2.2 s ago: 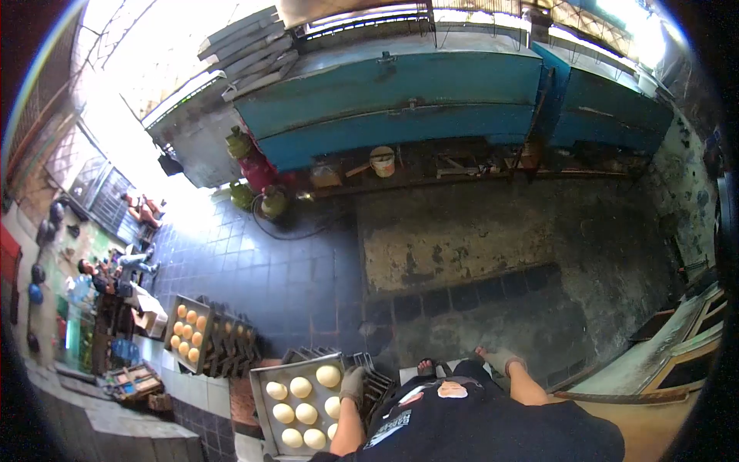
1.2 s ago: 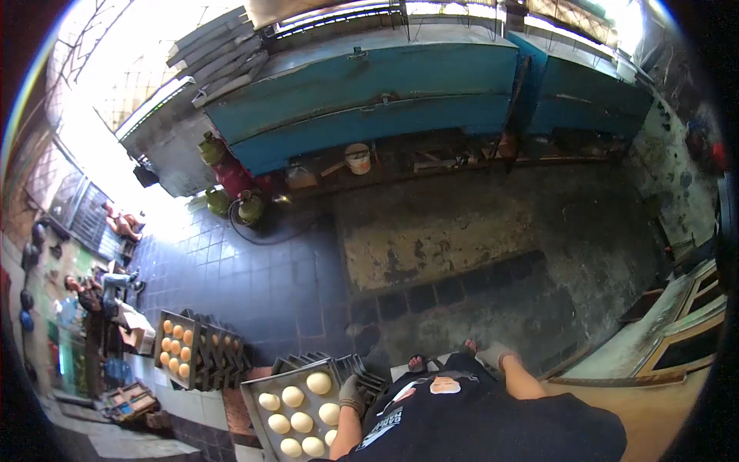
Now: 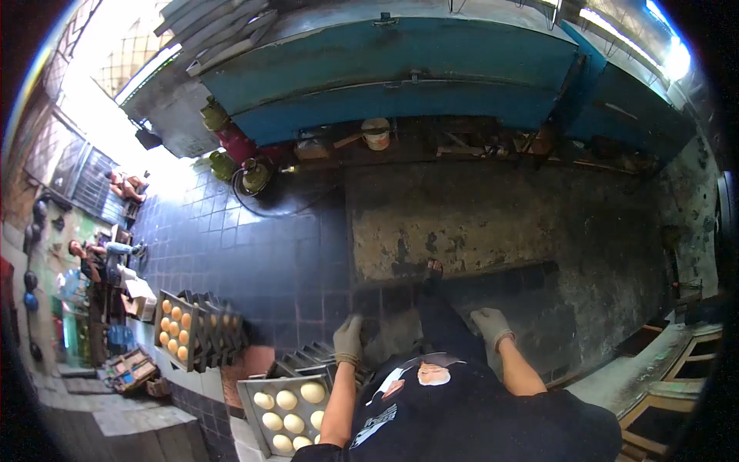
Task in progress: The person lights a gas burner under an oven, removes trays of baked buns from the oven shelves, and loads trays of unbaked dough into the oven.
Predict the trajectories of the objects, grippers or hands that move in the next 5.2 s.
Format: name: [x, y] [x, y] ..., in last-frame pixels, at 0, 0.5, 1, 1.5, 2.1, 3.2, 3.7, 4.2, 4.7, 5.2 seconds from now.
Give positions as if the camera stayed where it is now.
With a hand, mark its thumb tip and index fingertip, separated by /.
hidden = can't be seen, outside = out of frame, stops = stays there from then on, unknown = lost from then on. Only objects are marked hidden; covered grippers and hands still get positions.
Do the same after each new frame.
upper blue oven door: [390, 53] [390, 53] [390, 53] [380, 66] [356, 89] [379, 67] [388, 73] stops
left hand: [358, 320]/[362, 326] [406, 191]/[402, 201] [368, 102]/[359, 100] [310, 22]/[302, 16] [307, 49]/[299, 42] [311, 32]/[302, 22] [325, 72]/[319, 72] [287, 105]/[294, 113] [272, 94]/[277, 94] [275, 91]/[281, 89]
right hand: [475, 314]/[477, 318] [461, 169]/[463, 176] [425, 44]/[423, 47] [373, 4]/[379, 5] [372, 26]/[377, 22] [373, 11]/[378, 3] [408, 78]/[405, 70] [408, 86]/[407, 91] [401, 113]/[398, 115] [386, 107]/[393, 107]

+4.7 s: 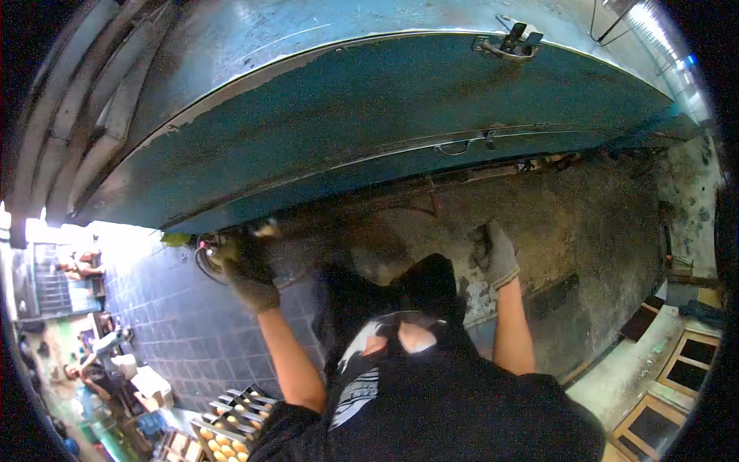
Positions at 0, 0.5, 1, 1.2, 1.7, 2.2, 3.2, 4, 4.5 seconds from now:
lower blue oven door: [410, 165] [410, 165] [434, 159] [391, 187] [384, 215] [510, 182] stops
dark tray of baked buns: hidden hidden hidden hidden hidden [240, 222] [268, 235] stops
tray of baked buns: hidden hidden hidden hidden hidden hidden hidden [588, 154] [638, 140]
left hand: [225, 256]/[232, 240] [226, 240]/[237, 227] [308, 265]/[305, 250] [323, 238]/[306, 222] [306, 177]/[299, 168] [308, 260]/[305, 257] [419, 329]/[393, 316] [468, 310]/[446, 305] [432, 287]/[413, 280]
right hand: [487, 234]/[478, 230] [452, 210]/[458, 201] [468, 139]/[474, 136] [389, 177]/[399, 160] [402, 233]/[397, 236] [407, 248]/[406, 245] [532, 133]/[536, 125] [560, 206]/[557, 204] [546, 113]/[518, 112]

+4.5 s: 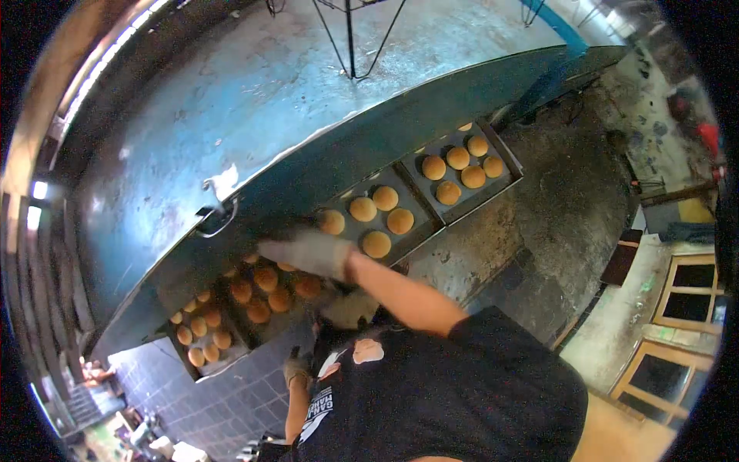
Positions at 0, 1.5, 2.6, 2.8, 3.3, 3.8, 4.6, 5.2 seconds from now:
dark tray of baked buns: [203, 335] hidden [249, 439] [245, 443] [185, 402] [148, 340] hidden hidden
tray of baked buns: [270, 289] hidden [347, 404] [356, 412] [281, 367] [228, 284] hidden hidden
tray of pale buns: hidden hidden [111, 320] [111, 320] [111, 320] [111, 320] [112, 323] [120, 368]
tray of pale buns: hidden hidden [157, 263] [157, 263] [157, 263] [157, 263] [163, 273] [165, 346]
left hand: [310, 354]/[299, 348] [228, 377]/[231, 372] outside outside [217, 447]/[219, 440] [168, 390]/[171, 382] [99, 316]/[102, 301] [162, 397]/[154, 389]
right hand: [269, 254]/[265, 248] [332, 332]/[320, 325] [390, 439]/[386, 436] [401, 451]/[397, 448] [338, 423]/[332, 411] [267, 335]/[269, 321] [168, 228]/[168, 224] [227, 376]/[226, 361]

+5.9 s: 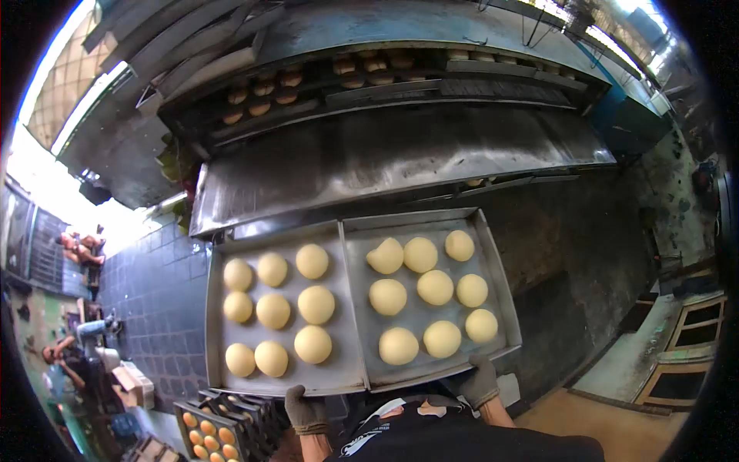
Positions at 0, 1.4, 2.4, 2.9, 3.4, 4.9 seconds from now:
tray of baked buns: hidden hidden hidden [518, 205] [575, 237] hidden
tray of baked buns: hidden hidden hidden [570, 196] [604, 230] hidden
tray of pale buns: [275, 310] hidden [273, 181] stops
tray of pale buns: [432, 291] hidden [335, 164] stops
tray of pale buns: [485, 61] [485, 61] [485, 61] [485, 61] [485, 61] [502, 77]
left hand: [300, 388]/[301, 374] [371, 227]/[370, 230] [517, 187]/[511, 190] [531, 217]/[524, 216] [594, 291]/[589, 287] [506, 76]/[502, 75]
right hand: [466, 363]/[460, 357] [481, 263]/[480, 259] [571, 175]/[565, 179] [590, 188]/[582, 188] [633, 262]/[627, 258] [575, 89]/[567, 87]

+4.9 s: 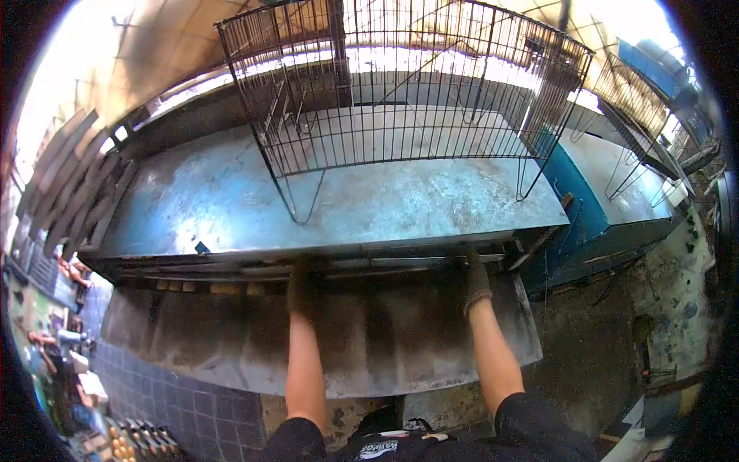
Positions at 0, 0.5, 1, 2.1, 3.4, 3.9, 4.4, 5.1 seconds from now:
tray of pale buns: [294, 256] [276, 260] [306, 434] hidden [303, 373] [303, 373] hidden hidden
tray of pale buns: [433, 249] [441, 250] [478, 422] hidden [408, 381] [408, 381] hidden hidden
left hand: [299, 256]/[309, 247] [294, 259]/[301, 250] outside [346, 402]/[341, 392] outside outside outside outside
right hand: [467, 247]/[454, 242] [463, 249]/[451, 247] [495, 456]/[487, 445] [427, 394]/[433, 382] [406, 453]/[408, 457] outside outside outside

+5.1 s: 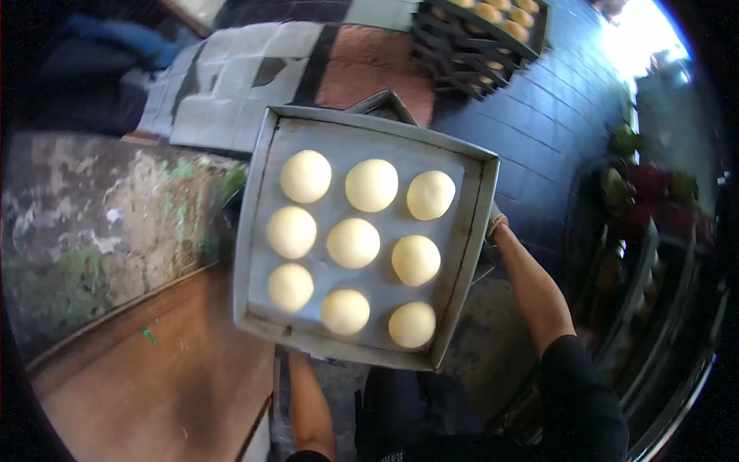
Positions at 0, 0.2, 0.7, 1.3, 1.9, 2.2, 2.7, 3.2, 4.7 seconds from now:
tray of raw dough balls: [354, 243] [409, 274] [621, 389] outside outside hidden hidden hidden hidden
tray of raw dough balls: [385, 106] [508, 135] [662, 405] [612, 422] outside outside outside outside [640, 448]
stacked trays of raw dough balls: [482, 268] [522, 334] [546, 460] [579, 461] [605, 460] [618, 459] stops
left hand: [282, 312]/[291, 307] [293, 319]/[304, 314] [601, 326]/[598, 325] [625, 393]/[621, 392] outside/[627, 456] unknown
right hand: [467, 196]/[458, 191] [534, 254]/[524, 246] [595, 440]/[596, 434] outside outside outside [675, 388]/[670, 385] [691, 354]/[686, 352] outside

